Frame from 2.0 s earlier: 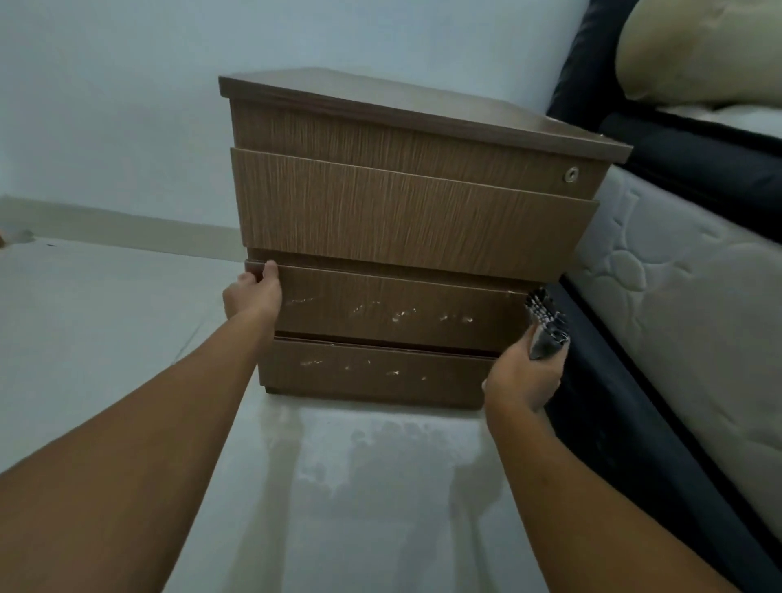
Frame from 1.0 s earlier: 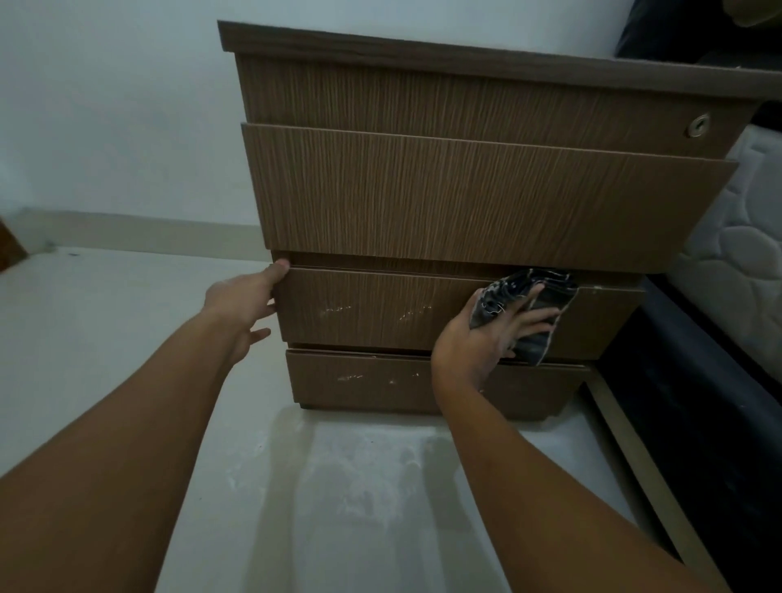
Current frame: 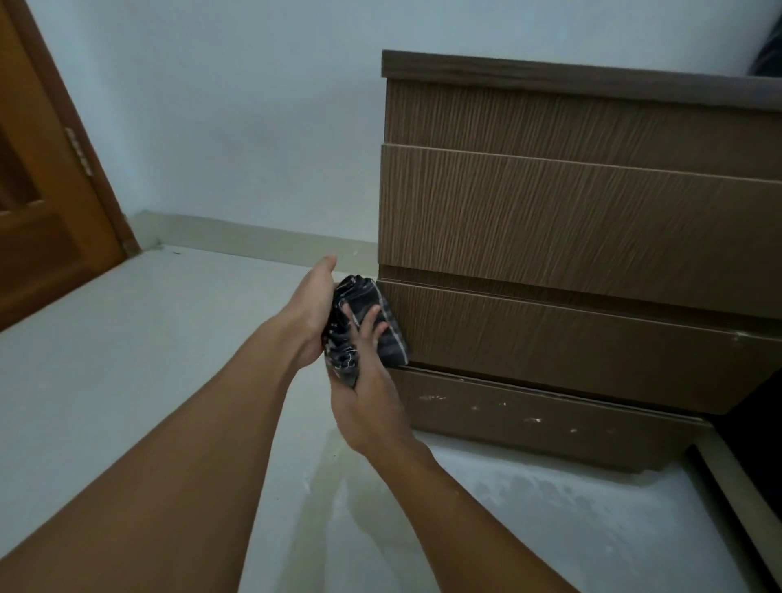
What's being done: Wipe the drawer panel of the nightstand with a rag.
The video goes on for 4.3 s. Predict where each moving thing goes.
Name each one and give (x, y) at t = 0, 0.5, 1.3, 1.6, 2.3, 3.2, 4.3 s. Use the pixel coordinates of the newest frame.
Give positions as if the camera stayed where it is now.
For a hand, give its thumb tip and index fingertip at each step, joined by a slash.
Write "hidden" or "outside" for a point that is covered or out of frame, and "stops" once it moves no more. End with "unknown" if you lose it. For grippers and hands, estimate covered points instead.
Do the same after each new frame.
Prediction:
black and white plaid rag: (362, 326) (427, 313) (516, 451) (583, 470) (738, 444) (705, 414) (620, 442)
brown wood-grain drawer: (533, 422) (533, 422) (533, 422) (537, 428) (540, 450) (541, 453) (530, 450)
left hand: (339, 259)/(376, 300) (343, 264)/(385, 299) (386, 368)/(373, 364) (393, 360)/(383, 367) (390, 380)/(374, 387) stops
right hand: (325, 357)/(346, 299) (428, 341)/(435, 289) (517, 424)/(517, 434) (574, 440)/(586, 452) (749, 469)/(753, 435) (728, 433)/(719, 394) (622, 460)/(625, 423)

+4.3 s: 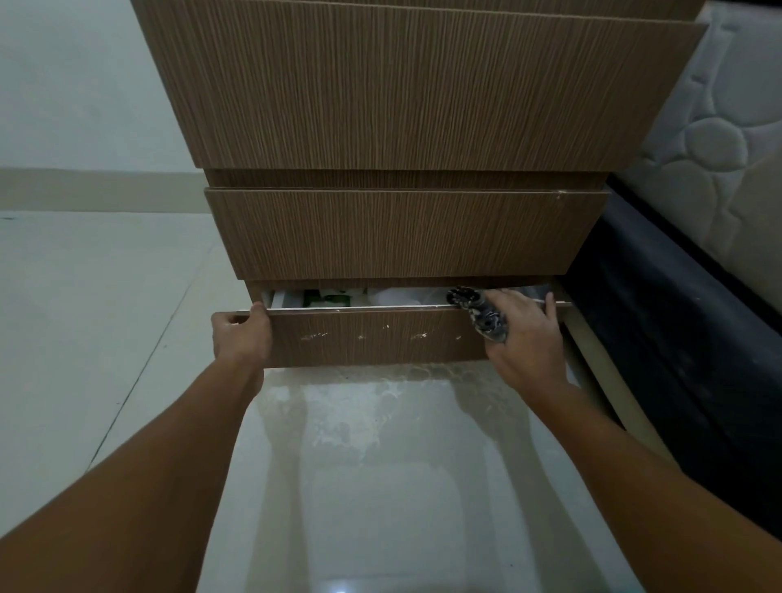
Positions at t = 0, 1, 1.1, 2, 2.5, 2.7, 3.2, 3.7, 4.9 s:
black and white plaid rag: (479, 313) (258, 315) (246, 314) (426, 305) (558, 334) (575, 327) (523, 311) (406, 317) (265, 369)
brown wood-grain drawer: (401, 336) (399, 334) (402, 334) (432, 335) (405, 318) stops
left hand: (255, 304)/(245, 313) (201, 325)/(245, 322) (203, 330)/(247, 324) (264, 313)/(272, 321) (256, 290)/(256, 300) (254, 292)/(256, 301) (254, 294)/(250, 300) (249, 293)/(247, 301) (251, 289)/(243, 299)
right hand: (482, 328)/(482, 296) (241, 338)/(241, 302) (234, 329)/(230, 293) (434, 286)/(450, 299) (560, 326)/(566, 333) (568, 322)/(572, 327) (495, 299)/(514, 316) (370, 312)/(427, 317) (271, 350)/(278, 352)

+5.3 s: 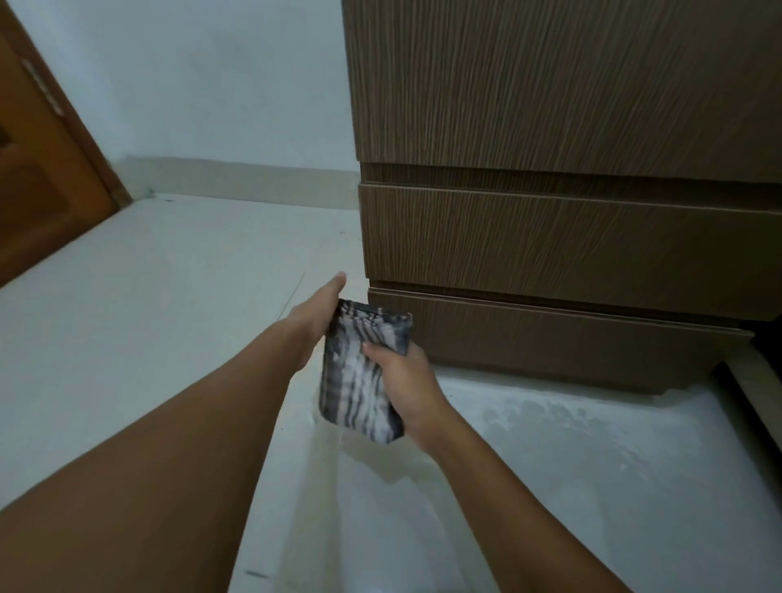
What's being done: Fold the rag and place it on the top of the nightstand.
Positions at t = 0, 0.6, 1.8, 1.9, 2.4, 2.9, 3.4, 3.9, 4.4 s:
black and white plaid rag: (363, 369) (402, 282) outside outside outside outside outside outside outside
left hand: (351, 270)/(346, 314) (360, 198)/(372, 216) outside outside outside outside outside outside outside
right hand: (363, 346)/(359, 341) (440, 270)/(425, 239) outside outside outside outside outside outside outside

